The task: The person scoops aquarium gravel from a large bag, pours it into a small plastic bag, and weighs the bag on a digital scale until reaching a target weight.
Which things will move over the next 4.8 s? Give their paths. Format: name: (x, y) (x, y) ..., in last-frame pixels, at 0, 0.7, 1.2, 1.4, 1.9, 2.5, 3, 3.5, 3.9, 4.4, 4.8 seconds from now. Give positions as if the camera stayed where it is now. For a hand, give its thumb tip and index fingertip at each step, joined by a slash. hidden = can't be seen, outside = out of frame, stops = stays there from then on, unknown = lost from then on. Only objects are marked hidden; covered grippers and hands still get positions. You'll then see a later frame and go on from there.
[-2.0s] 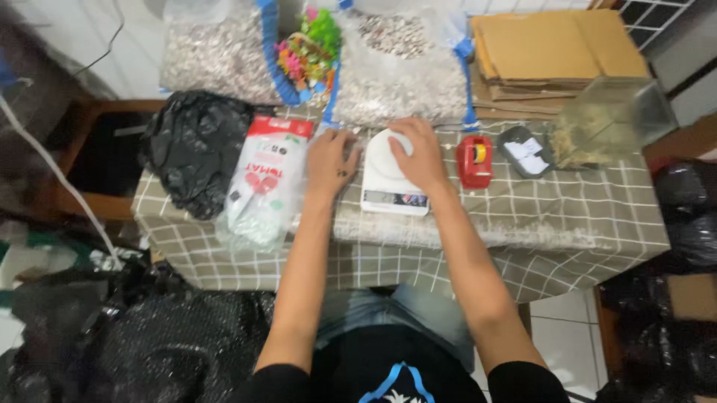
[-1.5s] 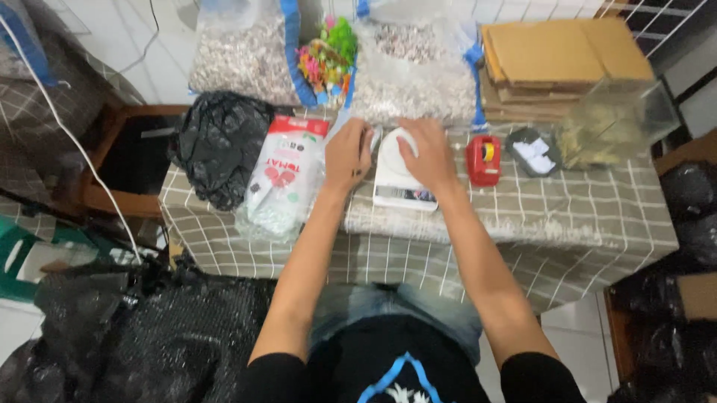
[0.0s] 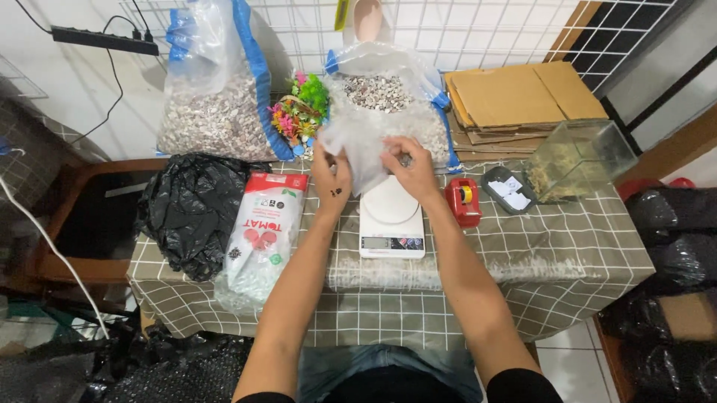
small clear plastic bag: (356, 148) (361, 140) (382, 164) (362, 140) (362, 150) (360, 157) (370, 160) (373, 166) (383, 156) (373, 156) (380, 167)
left hand: (338, 146)/(331, 134) (330, 146)/(319, 144) (396, 180)/(391, 162) (373, 162)/(372, 161) (361, 156)/(366, 164) (343, 148)/(337, 139) (353, 146)/(347, 141) (360, 163)/(361, 152) (374, 163)/(371, 153) (359, 158)/(344, 140) (376, 176)/(370, 150)
right hand: (381, 155)/(385, 142) (400, 139)/(399, 141) (392, 148)/(397, 152) (387, 150)/(393, 138) (378, 162)/(388, 158) (368, 174)/(371, 165) (383, 159)/(388, 147) (382, 156)/(382, 154) (392, 149)/(396, 143) (380, 155)/(381, 150) (388, 153)/(389, 143)

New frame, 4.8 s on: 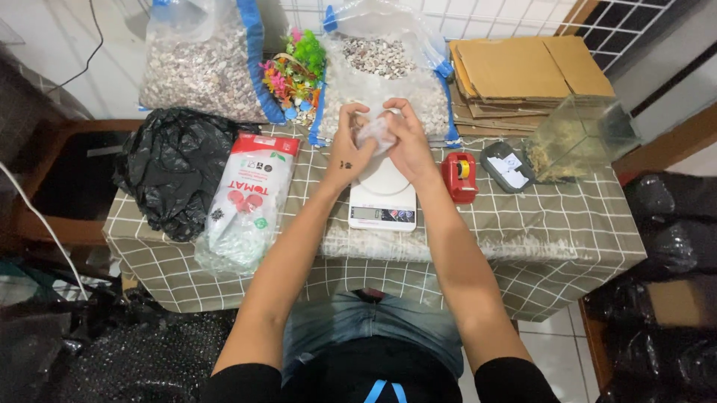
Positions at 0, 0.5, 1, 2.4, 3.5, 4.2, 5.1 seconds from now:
small clear plastic bag: (375, 131) (358, 126) (374, 125) (374, 111) (352, 87) (341, 36) (344, 35)
pale pink plastic scoop: outside outside outside outside outside outside (413, 75)
left hand: (370, 141)/(365, 112) (348, 124)/(342, 98) (372, 137)/(370, 111) (376, 126)/(377, 121) (337, 93)/(345, 87) (338, 39)/(339, 29) (340, 37)/(338, 28)
right hand: (385, 115)/(386, 105) (352, 140)/(359, 114) (383, 115)/(385, 100) (385, 125)/(386, 97) (360, 96)/(364, 91) outside (420, 14)/(425, 23)

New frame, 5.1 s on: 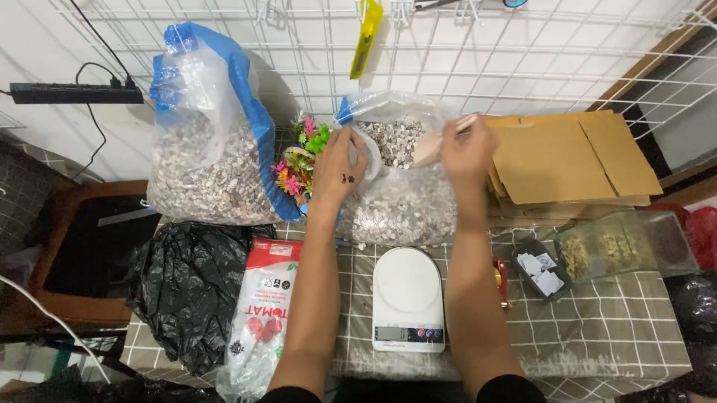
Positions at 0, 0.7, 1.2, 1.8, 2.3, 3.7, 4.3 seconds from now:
small clear plastic bag: (364, 156) (375, 150) (378, 160) (385, 148) (385, 145) (389, 152) (389, 141)
pale pink plastic scoop: (432, 144) (414, 132) (409, 126) (394, 135) (427, 153) (408, 141) (412, 118)
left hand: (360, 157)/(358, 149) (373, 149)/(363, 141) (375, 153)/(378, 143) (377, 142)/(380, 133) (378, 141)/(376, 127) (387, 152)/(387, 129) (380, 148)/(375, 126)
right hand: (446, 124)/(452, 132) (449, 124)/(447, 127) (449, 118)/(445, 122) (405, 131)/(405, 133) (447, 149)/(455, 148) (431, 144)/(436, 145) (430, 138)/(436, 132)

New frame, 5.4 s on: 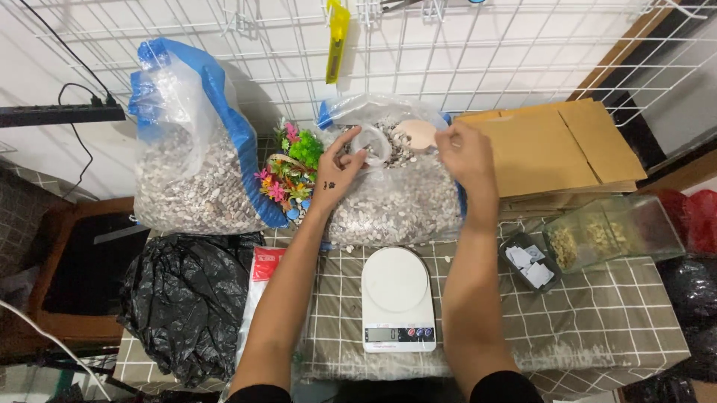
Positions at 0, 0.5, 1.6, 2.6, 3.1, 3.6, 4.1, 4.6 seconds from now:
pale pink plastic scoop: (420, 134) (381, 126) (397, 147) (402, 123) (409, 150) (413, 147) (393, 140) (412, 146)
left hand: (364, 153)/(360, 130) (361, 152)/(357, 127) (347, 158)/(359, 138) (356, 152)/(354, 131) (348, 159)/(363, 138) (360, 156)/(366, 132) (365, 154)/(350, 117) (356, 161)/(368, 149)
right hand: (437, 133)/(440, 137) (394, 139)/(398, 132) (408, 147)/(410, 151) (412, 132)/(417, 129) (415, 149)/(423, 153) (427, 147)/(430, 153) (405, 142)/(415, 140) (424, 144)/(433, 144)

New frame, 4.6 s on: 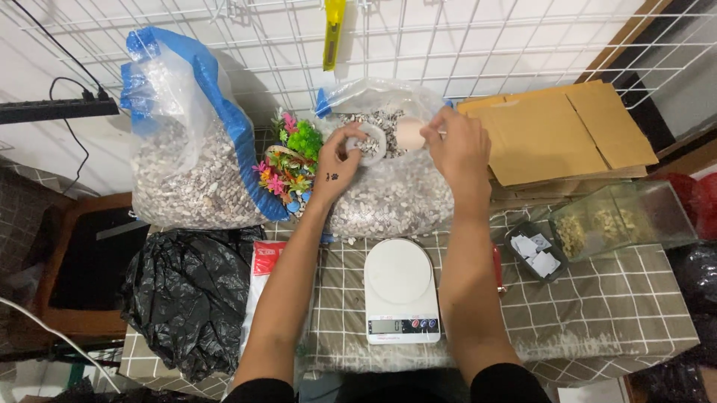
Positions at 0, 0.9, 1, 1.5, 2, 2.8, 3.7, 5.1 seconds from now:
small clear plastic bag: (367, 143) (357, 136) (360, 132) (374, 141) (356, 137) (341, 136) (354, 134) (355, 141)
pale pink plastic scoop: (412, 133) (389, 133) (395, 130) (391, 133) (395, 111) (373, 139) (371, 126) (403, 123)
left hand: (354, 150)/(366, 137) (346, 139)/(345, 112) (350, 136)/(346, 113) (360, 141)/(358, 117) (345, 135)/(341, 113) (325, 138)/(315, 113) (357, 147)/(329, 104) (345, 147)/(347, 115)
right hand: (424, 131)/(433, 131) (396, 133)/(405, 139) (404, 128)/(415, 134) (398, 131)/(412, 131) (405, 119)/(413, 116) (381, 139)/(386, 145) (373, 131)/(386, 129) (416, 128)/(425, 134)

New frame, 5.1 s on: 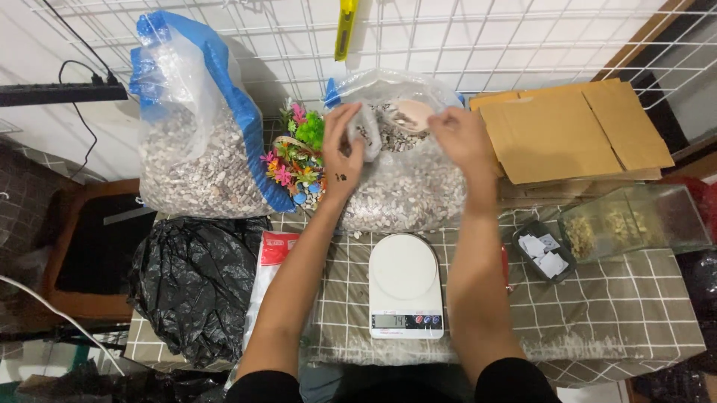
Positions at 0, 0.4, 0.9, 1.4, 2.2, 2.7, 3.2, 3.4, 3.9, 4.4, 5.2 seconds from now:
small clear plastic bag: (365, 132) (369, 134) (362, 127) (354, 136) (360, 129) (371, 129) (371, 132) (371, 131) (367, 132) (346, 138) (332, 135)
pale pink plastic scoop: (414, 115) (395, 129) (386, 108) (404, 133) (407, 133) (428, 130) (393, 123) (392, 119) (388, 101) (399, 128) (431, 139)
left hand: (355, 139)/(359, 106) (363, 148)/(366, 104) (353, 130)/(335, 94) (327, 126)/(336, 131) (346, 130)/(352, 125) (360, 128)/(357, 120) (358, 124)/(356, 110) (356, 125)/(353, 108) (352, 122)/(344, 105) (329, 110)/(324, 95) (312, 104)/(307, 94)
right hand: (427, 121)/(436, 127) (408, 127)/(416, 131) (391, 118)/(402, 117) (408, 132)/(415, 133) (417, 129)/(421, 137) (447, 125)/(452, 141) (404, 121)/(415, 126) (401, 118)/(413, 123) (396, 117)/(404, 112) (413, 116)/(409, 110) (420, 124)/(425, 117)

